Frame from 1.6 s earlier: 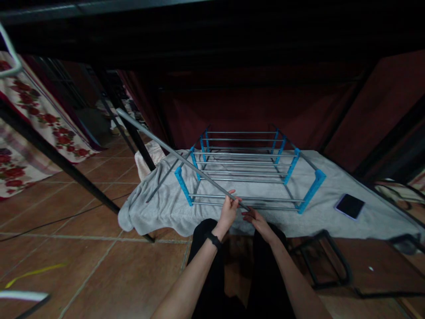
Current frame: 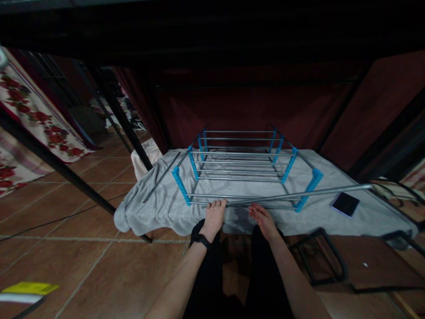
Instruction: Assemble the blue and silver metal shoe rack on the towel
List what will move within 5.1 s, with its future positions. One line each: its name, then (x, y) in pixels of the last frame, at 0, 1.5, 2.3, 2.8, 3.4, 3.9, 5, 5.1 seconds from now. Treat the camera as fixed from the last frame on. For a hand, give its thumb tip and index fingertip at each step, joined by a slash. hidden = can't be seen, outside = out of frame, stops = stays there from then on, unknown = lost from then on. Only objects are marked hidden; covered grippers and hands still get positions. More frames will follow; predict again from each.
long silver metal rod: (282, 197) (244, 207) (243, 206) (240, 207) (240, 207) (239, 207) (234, 206) (234, 206)
left hand: (219, 209)/(225, 204) (200, 212)/(204, 206) (201, 206)/(198, 205) (212, 206)/(208, 204) (210, 206)/(207, 203) (212, 205)/(210, 204) stops
right hand: (255, 210)/(254, 207) (260, 207)/(259, 206) (260, 207)/(259, 206) (262, 207)/(262, 206) (283, 207)/(284, 210) (282, 207)/(284, 213) (274, 205)/(276, 209) (274, 204)/(275, 208)

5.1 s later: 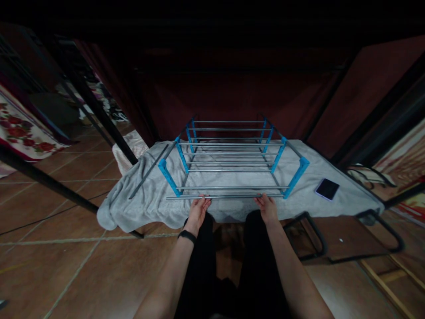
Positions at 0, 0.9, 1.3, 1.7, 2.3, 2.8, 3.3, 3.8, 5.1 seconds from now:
long silver metal rod: (225, 197) (226, 198) (224, 200) (224, 202) (225, 205) (226, 204) (225, 202) (225, 203) (226, 208)
left hand: (205, 198)/(203, 197) (213, 206)/(211, 203) (212, 206)/(218, 201) (213, 206)/(216, 203) (215, 208)/(219, 204) (216, 209)/(220, 205) (211, 207)/(215, 204) (212, 207)/(215, 206) (214, 210)/(219, 207)
right hand: (263, 193)/(265, 197) (262, 193)/(264, 197) (261, 193)/(264, 198) (263, 194)/(266, 199) (265, 197)/(267, 198) (266, 196)/(268, 198) (265, 195)/(267, 199) (266, 196)/(268, 198) (271, 199)/(271, 200)

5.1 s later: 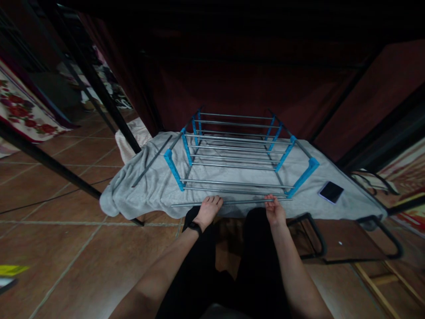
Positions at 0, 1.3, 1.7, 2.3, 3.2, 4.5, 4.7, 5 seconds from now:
long silver metal rod: (229, 203) (230, 197) (229, 196) (229, 193) (233, 194) (237, 196) stops
right hand: (274, 198)/(275, 198) (273, 192)/(273, 195) (281, 192)/(283, 195) (281, 196)/(287, 194) (283, 198)/(289, 199) (283, 198)/(287, 203) stops

